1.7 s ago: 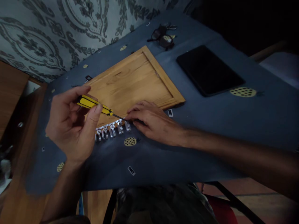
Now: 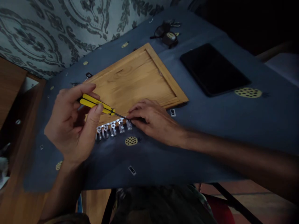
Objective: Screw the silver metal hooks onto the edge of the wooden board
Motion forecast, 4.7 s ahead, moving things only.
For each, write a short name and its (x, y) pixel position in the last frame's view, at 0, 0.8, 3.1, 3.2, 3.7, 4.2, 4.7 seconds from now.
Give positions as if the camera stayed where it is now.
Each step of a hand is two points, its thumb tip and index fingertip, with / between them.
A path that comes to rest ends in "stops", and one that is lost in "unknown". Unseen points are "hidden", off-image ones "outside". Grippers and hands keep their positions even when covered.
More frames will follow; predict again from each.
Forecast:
left hand: (102, 106)/(93, 84) (102, 108)/(89, 84) (104, 105)/(94, 81) (104, 106)/(95, 78) (104, 107)/(102, 77) (105, 110)/(103, 77) (101, 107)/(94, 76)

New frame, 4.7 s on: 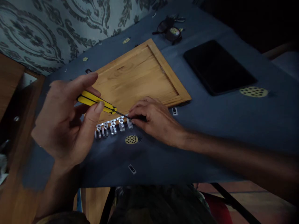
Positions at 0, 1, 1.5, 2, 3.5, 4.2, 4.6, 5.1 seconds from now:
yellow and black screwdriver: (103, 106) (102, 108) (102, 108) hidden (107, 105) (100, 107) stops
left hand: (101, 105)/(93, 71) (98, 106)/(94, 80) (98, 103)/(99, 78) unknown

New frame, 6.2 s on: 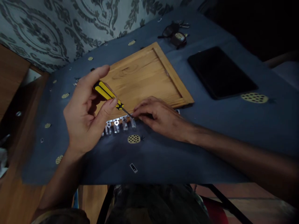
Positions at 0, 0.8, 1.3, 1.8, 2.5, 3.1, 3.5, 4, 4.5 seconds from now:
left hand: (117, 102)/(110, 65) (122, 103)/(117, 66) (127, 104)/(122, 72) (122, 103)/(111, 67) (122, 103)/(110, 70) (127, 106)/(114, 70) (125, 105)/(119, 75) (124, 104)/(120, 75) (125, 104)/(114, 72)

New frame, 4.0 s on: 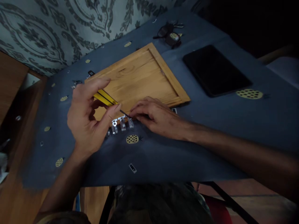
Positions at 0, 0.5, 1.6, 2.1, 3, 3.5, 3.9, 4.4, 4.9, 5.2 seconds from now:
yellow and black screwdriver: (112, 103) (110, 102) (105, 99) (108, 102) (111, 103) (110, 102) (111, 101) (109, 103) stops
left hand: (119, 105)/(112, 77) (120, 105)/(106, 74) (118, 104)/(96, 70) (117, 104)/(101, 71) (116, 102)/(112, 78) (115, 104)/(113, 76) (116, 105)/(109, 78) (116, 102)/(109, 80) (114, 101)/(97, 77) (113, 102)/(97, 82)

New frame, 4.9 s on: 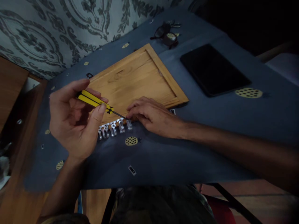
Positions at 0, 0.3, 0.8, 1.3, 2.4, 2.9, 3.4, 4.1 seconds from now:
left hand: (110, 105)/(91, 82) (109, 106)/(92, 86) (113, 108)/(98, 86) (113, 110)/(100, 84) (115, 109)/(94, 79) (113, 112)/(82, 79) (115, 111)/(88, 83) (112, 111)/(98, 85)

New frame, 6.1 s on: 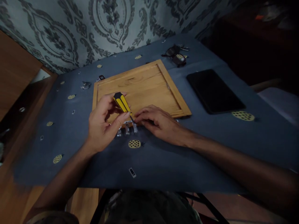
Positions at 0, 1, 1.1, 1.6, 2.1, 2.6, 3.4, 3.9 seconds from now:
yellow and black screwdriver: (126, 110) (122, 108) (120, 106) (113, 103) (112, 103) (116, 104) (122, 107) (123, 107)
left hand: (130, 115)/(126, 95) (130, 113)/(123, 93) (129, 111)/(119, 93) (119, 104)/(111, 93) (120, 102)/(112, 93) (123, 105)/(114, 94) (126, 109)/(119, 96) (128, 110)/(123, 97)

